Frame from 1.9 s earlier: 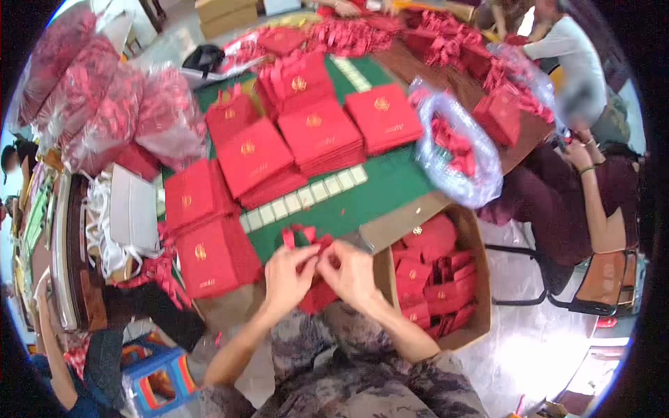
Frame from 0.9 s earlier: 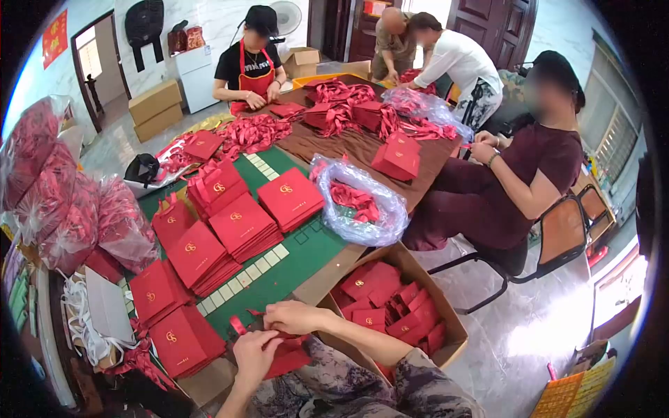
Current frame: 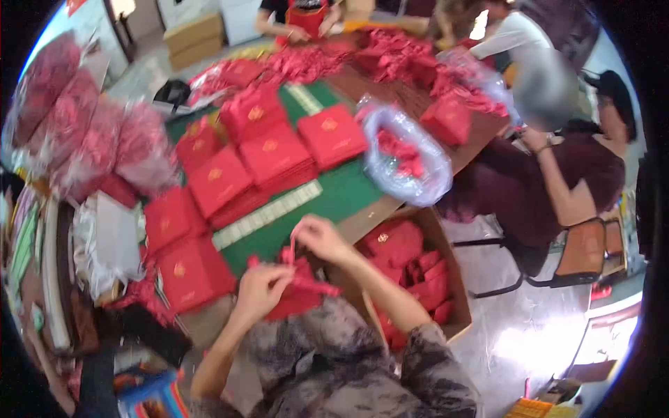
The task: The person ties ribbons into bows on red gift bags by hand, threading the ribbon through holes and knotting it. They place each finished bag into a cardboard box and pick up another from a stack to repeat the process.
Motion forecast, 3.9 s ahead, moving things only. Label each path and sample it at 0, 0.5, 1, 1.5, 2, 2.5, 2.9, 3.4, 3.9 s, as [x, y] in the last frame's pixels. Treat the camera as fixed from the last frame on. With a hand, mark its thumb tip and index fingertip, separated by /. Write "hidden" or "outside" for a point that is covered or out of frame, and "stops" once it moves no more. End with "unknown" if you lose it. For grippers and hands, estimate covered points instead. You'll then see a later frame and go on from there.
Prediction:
red gift bag with gold logo: [293, 293] [281, 288] [280, 289] [269, 286] [281, 302] [275, 300] [270, 299] [275, 299] [278, 306]
red ribbon: [303, 280] [287, 270] [294, 262] [285, 270] [282, 285] [278, 292] [277, 301] [277, 307] [281, 311]
left hand: [290, 278]/[290, 272] [275, 265]/[275, 257] [279, 260]/[276, 253] [281, 278]/[276, 260] [280, 283]/[278, 281] [265, 293]/[254, 279] [258, 300]/[250, 290] [257, 298]/[253, 294] [259, 292]/[258, 293]
right hand: [296, 233]/[295, 236] [301, 237]/[304, 232] [322, 270]/[327, 271] [298, 285]/[300, 278] [286, 288]/[286, 282] [284, 288]/[284, 283] [277, 298]/[275, 290] [274, 298]/[278, 294] [282, 302]/[280, 297]

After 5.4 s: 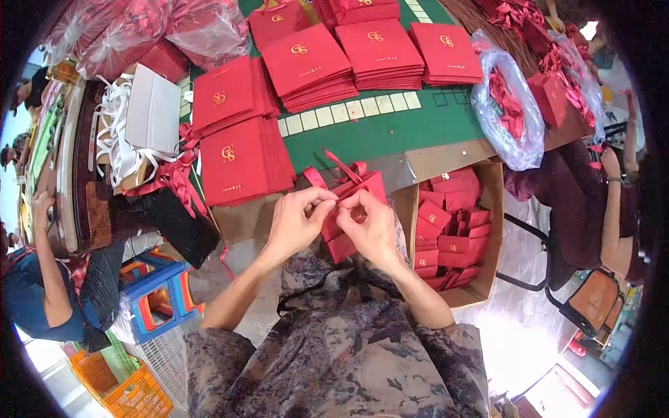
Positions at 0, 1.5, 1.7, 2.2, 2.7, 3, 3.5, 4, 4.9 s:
red gift bag with gold logo: [343, 219] [355, 221] [352, 221] [357, 214] [359, 223] [353, 221] [346, 218] [355, 201] [332, 148]
red ribbon: [345, 209] [358, 225] [357, 220] [362, 210] [360, 223] [354, 219] [348, 229] [363, 206] [336, 88]
left hand: [327, 202]/[330, 199] [334, 218]/[343, 213] [338, 218]/[343, 211] [336, 183]/[331, 180] [335, 203]/[332, 199] [329, 197]/[327, 193] [331, 188]/[333, 182] [338, 194]/[320, 167] [310, 133]/[302, 112]
right hand: [343, 211]/[345, 206] [345, 201]/[347, 199] [344, 204]/[348, 203] [345, 155]/[343, 158] [353, 172]/[360, 165] [341, 179]/[345, 173] [340, 195]/[344, 186] [361, 146]/[356, 149] [405, 100]/[394, 96]

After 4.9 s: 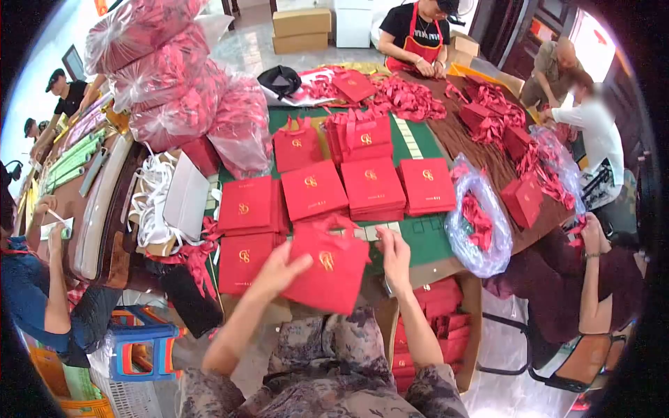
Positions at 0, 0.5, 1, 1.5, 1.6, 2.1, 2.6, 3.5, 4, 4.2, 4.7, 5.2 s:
red gift bag with gold logo: [326, 268] [294, 143] [295, 148] stops
red gift bag with gold logo: [246, 262] [246, 262] [246, 262] [246, 262] [246, 262] [246, 262] [250, 264] [305, 281] [318, 288] [319, 287] [328, 290] [325, 292]
red ribbon: hidden hidden hidden [431, 251] [388, 263] [347, 284] [349, 285] [373, 279] [387, 279] [387, 278] [389, 279] [393, 276]
left hand: [312, 256]/[307, 238] [283, 131]/[280, 127] [290, 145]/[268, 142] [334, 249]/[338, 244] [339, 273]/[344, 266] [323, 282]/[317, 260] [271, 274]/[250, 251] [311, 271]/[306, 252] [320, 274]/[325, 261] [322, 276]/[327, 262] [325, 277]/[333, 265] [337, 277]/[329, 268]
right hand: [386, 233]/[378, 228] [405, 267]/[398, 266] [476, 241]/[479, 229] [410, 261]/[412, 255] [370, 270]/[375, 265] [324, 281]/[326, 272] [324, 281]/[324, 279] [327, 273]/[328, 268] [336, 274]/[340, 270] [336, 275]/[340, 271] [334, 272]/[341, 268] [347, 276]/[346, 266]

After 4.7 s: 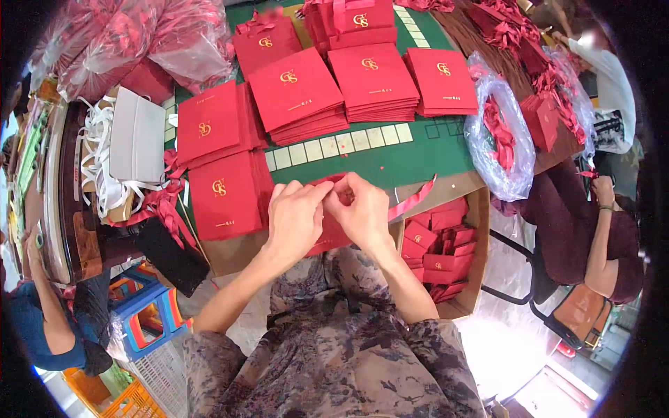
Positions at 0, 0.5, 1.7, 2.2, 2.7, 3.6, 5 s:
red gift bag with gold logo: [326, 219] [324, 222] [328, 227] [331, 221] [334, 222] [338, 226] [336, 229]
red ribbon: [406, 203] [414, 201] [377, 214] [374, 206] [356, 206] [347, 199] [348, 189]
left hand: [321, 204]/[330, 187] [337, 203]/[326, 191] [341, 211]/[330, 201] [334, 192]/[322, 181] [298, 214]/[299, 196] [308, 206]/[312, 204] [313, 206]/[318, 203]
right hand: [333, 196]/[341, 189] [351, 201]/[349, 188] [358, 162]/[359, 159] [420, 194]/[429, 193] [364, 202]/[362, 195] [325, 221]/[330, 217] [324, 216]/[331, 214]

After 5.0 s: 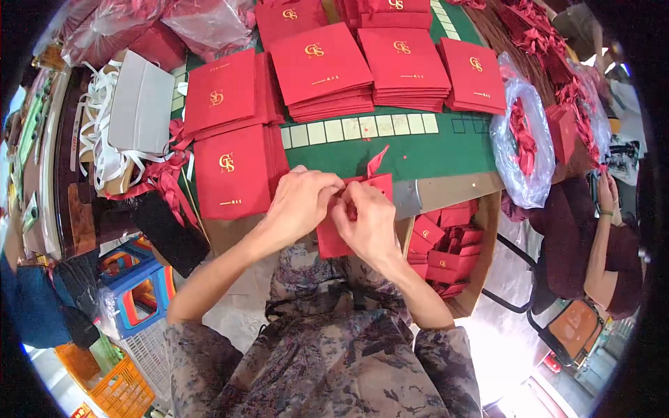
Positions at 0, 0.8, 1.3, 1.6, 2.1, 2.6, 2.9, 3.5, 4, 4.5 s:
red ribbon: [370, 176] [377, 180] [383, 185] [353, 232] [355, 231] [357, 217] [358, 213] [359, 219] [370, 197] [399, 151]
left hand: [331, 191]/[335, 187] [330, 183]/[332, 178] [333, 203]/[338, 190] [333, 212]/[350, 202] [333, 208]/[353, 205] [344, 172]/[342, 164] [349, 166]/[350, 160] [364, 179]/[361, 174] [357, 214]/[337, 149] [348, 232]/[349, 176]
right hand: [341, 202]/[349, 201] [339, 198]/[345, 195] [361, 190]/[360, 180] [357, 190]/[353, 188] [355, 191]/[355, 195] [364, 156]/[359, 156] [411, 169]/[411, 169] [372, 173]/[367, 168] [398, 155]/[390, 155] [414, 129]/[409, 130]

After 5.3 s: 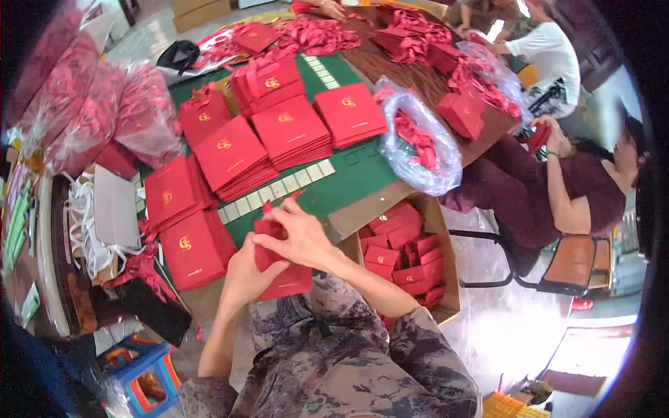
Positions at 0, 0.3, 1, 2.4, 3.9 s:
red gift bag with gold logo: [283, 261] [271, 258] [296, 229] [277, 233] [284, 245]
red ribbon: [280, 204] [258, 216] [284, 178] [256, 188] [266, 196]
left hand: [283, 267]/[262, 236] [278, 267]/[264, 237] [291, 261]/[275, 231] [276, 234]/[274, 219] [278, 226]/[278, 216]
right hand: [263, 234]/[268, 218] [264, 212]/[264, 217] [413, 144]/[420, 135] [300, 224]/[300, 220] [288, 224]/[293, 220]

